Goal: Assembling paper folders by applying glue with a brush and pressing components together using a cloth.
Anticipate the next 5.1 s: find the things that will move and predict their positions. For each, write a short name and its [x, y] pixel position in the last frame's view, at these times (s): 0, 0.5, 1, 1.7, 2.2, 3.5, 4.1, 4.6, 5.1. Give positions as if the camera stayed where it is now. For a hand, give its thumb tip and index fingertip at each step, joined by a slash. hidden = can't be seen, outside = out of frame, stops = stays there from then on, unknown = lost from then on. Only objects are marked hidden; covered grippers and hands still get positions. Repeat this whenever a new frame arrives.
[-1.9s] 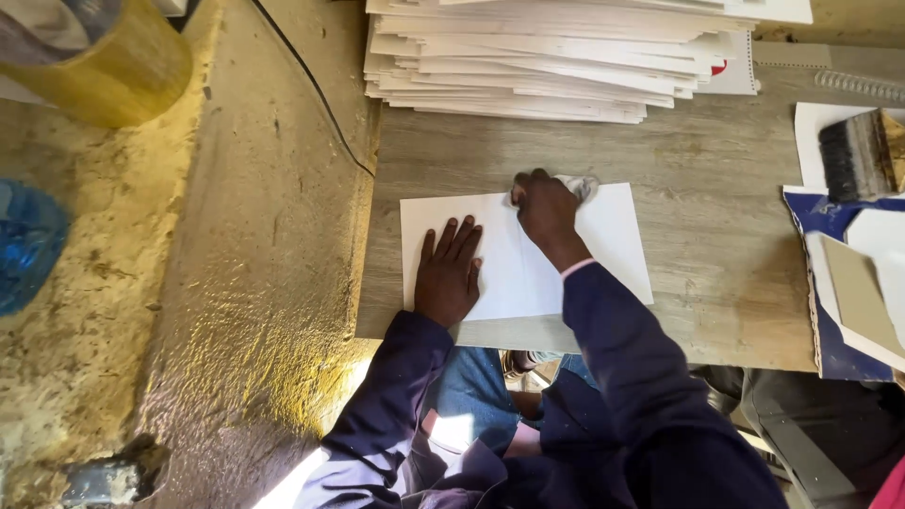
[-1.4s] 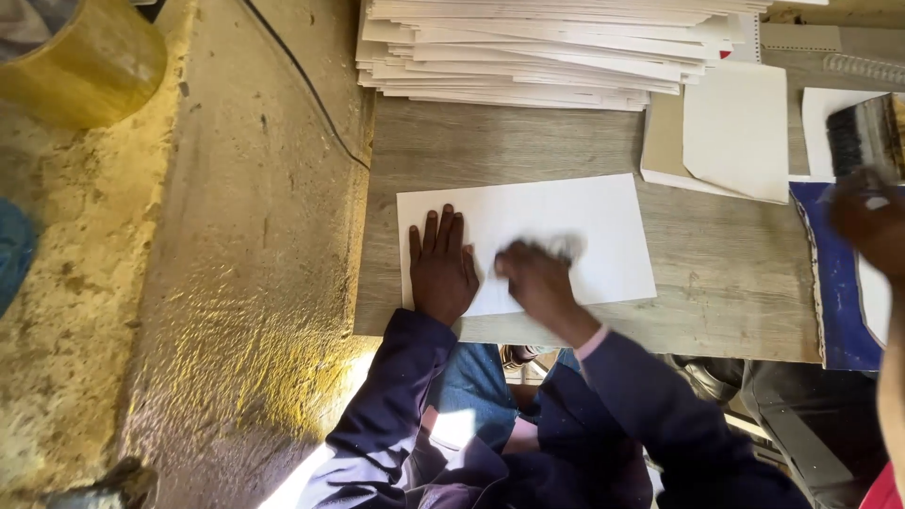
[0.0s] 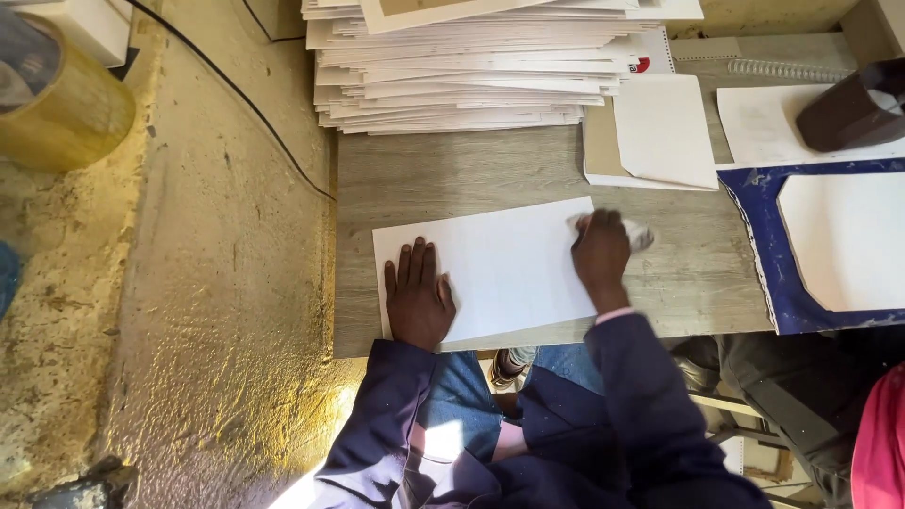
crumpled white cloth: [622, 232] [607, 229] [513, 212] [539, 201] [515, 206] [536, 277] [353, 294] [397, 284] [396, 287]
white paper-covered cardboard folder: [491, 271] [491, 271] [496, 269] [504, 249] [507, 252] [504, 254] [514, 279] [743, 153] [624, 50]
left hand: [444, 275]/[431, 245] [446, 277]/[431, 245] [443, 274]/[431, 246] [492, 300]/[496, 272] [441, 281]/[446, 258] [448, 261]/[445, 248] [341, 290]/[336, 278] [398, 309]/[388, 274] [399, 312]/[388, 279]
right hand: [585, 222]/[591, 225] [562, 232]/[566, 236] [463, 214]/[467, 213] [485, 216]/[490, 213] [463, 214]/[465, 210] [501, 301]/[497, 303] [463, 375]/[460, 320] [804, 191]/[825, 173] unknown

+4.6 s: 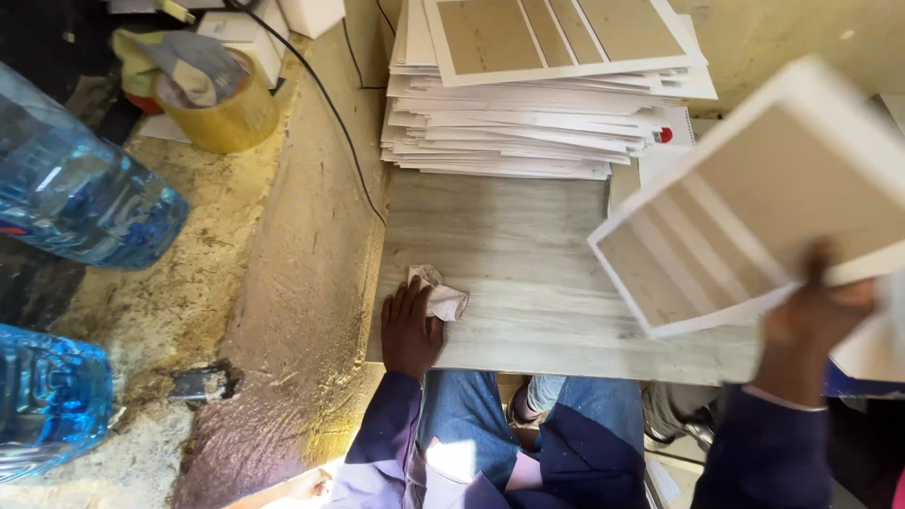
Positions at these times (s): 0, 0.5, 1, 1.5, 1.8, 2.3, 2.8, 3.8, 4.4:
crumpled white cloth: [437, 294] [440, 296] [441, 295] [443, 295] [443, 292] [445, 300] [472, 233] [511, 203] [511, 203]
white paper-covered cardboard folder: [756, 205] [652, 112] [542, 15] [551, 47] stops
white paper-covered cardboard folder: [643, 177] [643, 177] [643, 177] [643, 177] [673, 188] [672, 195] [658, 274] [554, 341] [539, 331]
left hand: [434, 320]/[429, 286] [435, 322]/[429, 290] [435, 317]/[429, 284] [440, 317]/[433, 287] [441, 318]/[435, 284] [448, 322]/[448, 294] [495, 255]/[461, 219] [492, 338]/[491, 330] [439, 274]/[437, 267]

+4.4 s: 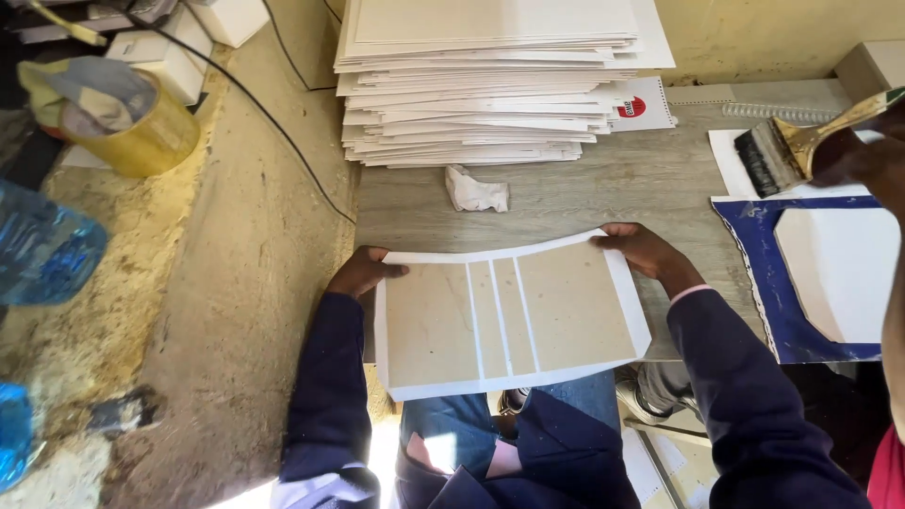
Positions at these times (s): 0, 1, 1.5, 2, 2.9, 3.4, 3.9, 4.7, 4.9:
crumpled white cloth: [477, 191] [477, 191] [477, 191] [477, 191] [477, 191] [568, 220] [557, 172] stops
white paper-covered cardboard folder: [506, 315] [498, 298] [495, 300] [495, 301] [498, 300] [500, 305] [498, 306] [520, 329] [558, 283]
left hand: [405, 266]/[405, 259] [484, 261]/[483, 246] [476, 263]/[477, 249] [451, 261]/[448, 251] [436, 261]/[432, 242] [429, 267]/[429, 257] [482, 393]/[484, 399] [495, 321]/[479, 283] [473, 343]/[470, 329]
right hand: [593, 237]/[589, 236] [496, 270]/[502, 255] [494, 267]/[519, 241] [508, 262]/[530, 234] [498, 218]/[503, 212] [584, 242]/[577, 237] [561, 222]/[564, 224] [511, 245]/[506, 230] [623, 184]/[609, 166]

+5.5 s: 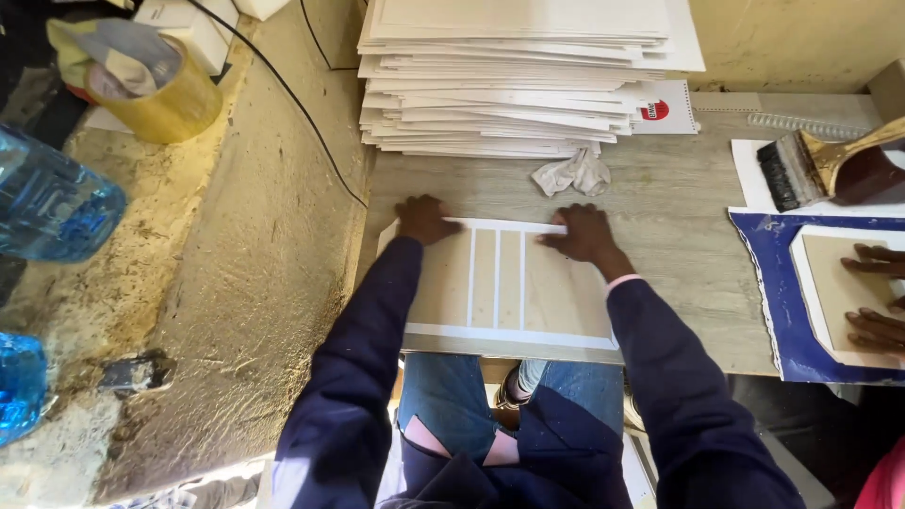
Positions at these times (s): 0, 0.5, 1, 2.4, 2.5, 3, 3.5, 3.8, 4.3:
crumpled white cloth: [571, 174] [571, 174] [571, 174] [565, 168] [525, 182] [602, 224] [428, 221] [411, 217] [482, 168]
white paper-covered cardboard folder: [499, 280] [500, 292] [502, 294] [503, 292] [501, 291] [502, 295] [502, 296] [496, 297] [494, 356]
left hand: [457, 229]/[446, 220] [498, 255]/[497, 243] [504, 259]/[503, 246] [445, 247]/[446, 239] [444, 245]/[445, 238] [442, 246]/[443, 239] [450, 252]/[447, 254] [456, 284]/[438, 301] [408, 349]/[404, 351]
right hand: [543, 242]/[557, 230] [512, 259]/[513, 251] [509, 259]/[513, 244] [556, 187]/[563, 169] [528, 198]/[535, 185] [599, 242]/[603, 237] [431, 234]/[434, 228] [416, 237]/[419, 213] [519, 288]/[536, 294]

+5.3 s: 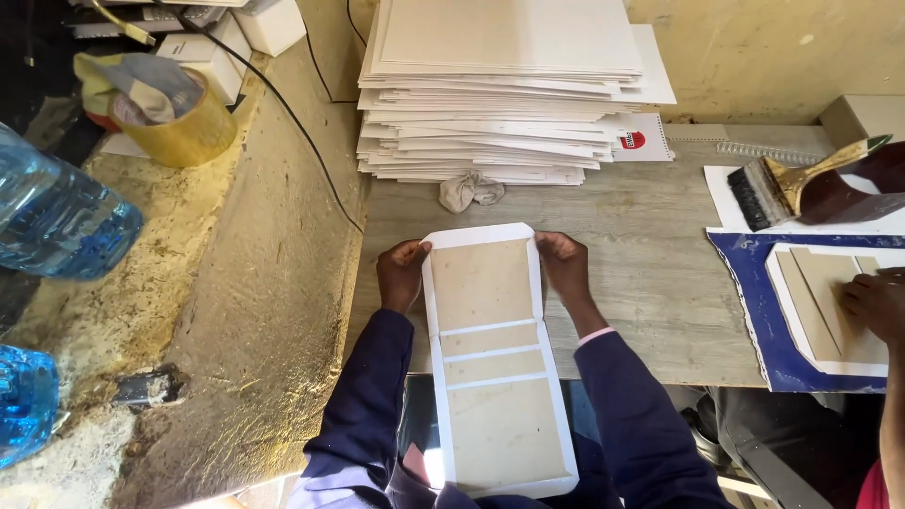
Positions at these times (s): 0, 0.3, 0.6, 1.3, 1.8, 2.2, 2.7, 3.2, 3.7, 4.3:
crumpled white cloth: [471, 192] [471, 192] [471, 192] [471, 192] [471, 192] [471, 192] [471, 192] [462, 189] [506, 215] [536, 194]
white paper-covered cardboard folder: [493, 353] [497, 355] [500, 357] [500, 357] [500, 348] [501, 351] [501, 354] [499, 352] [498, 352] [505, 338]
left hand: [428, 243]/[430, 242] [435, 244]/[438, 242] [432, 251]/[437, 246] [443, 257]/[444, 258] [443, 247]/[441, 243] [446, 266]/[451, 258] [453, 273]/[453, 258] [456, 274]/[459, 262] [449, 278]/[455, 267] [420, 265]/[424, 254]
right hand: [537, 237]/[534, 237] [546, 238]/[547, 245] [547, 242]/[547, 250] [555, 246]/[549, 249] [504, 255]/[505, 236] [475, 269]/[483, 249] [488, 271]/[515, 244] [463, 216]/[450, 202] [540, 249]/[536, 242] [459, 431]/[466, 422]

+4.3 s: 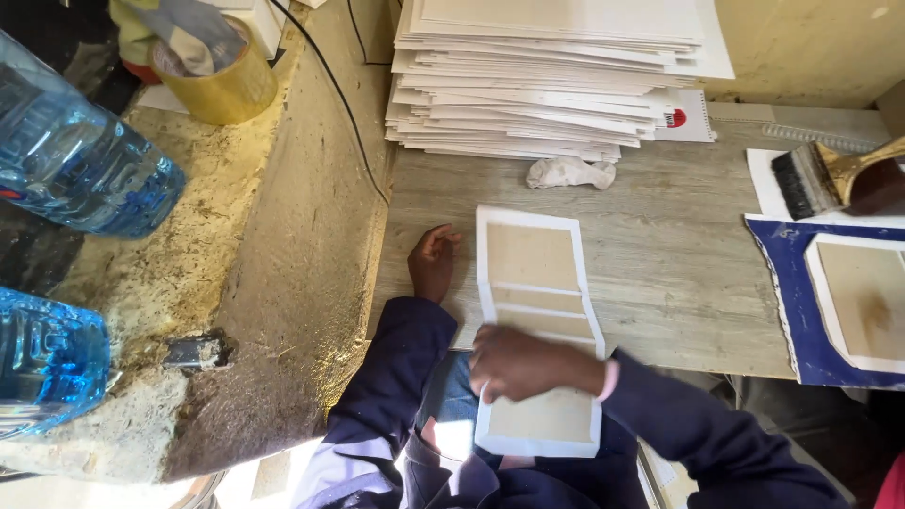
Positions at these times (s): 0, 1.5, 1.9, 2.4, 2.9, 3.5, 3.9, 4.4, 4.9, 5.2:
crumpled white cloth: [570, 174] [570, 174] [570, 174] [570, 174] [570, 174] [570, 174] [570, 174] [562, 176] [631, 219] [655, 235]
white paper-covered cardboard folder: [539, 318] [528, 330] [527, 333] [531, 333] [526, 331] [530, 333] stops
left hand: [449, 240]/[453, 229] [467, 228]/[466, 222] [467, 228]/[466, 221] [469, 235]/[471, 229] [470, 222]/[474, 220] [500, 245]/[498, 226] [498, 249]/[502, 239] [498, 247]/[501, 238] [490, 267]/[487, 264] [481, 355]/[472, 351]
right hand: [488, 407]/[495, 399] [589, 222]/[587, 217] [592, 225]/[588, 228] [598, 227]/[595, 231] [562, 228]/[557, 217] [508, 253]/[508, 244] [513, 248]/[545, 225] [525, 199]/[517, 186] [587, 232]/[591, 232] [613, 245]/[623, 251]

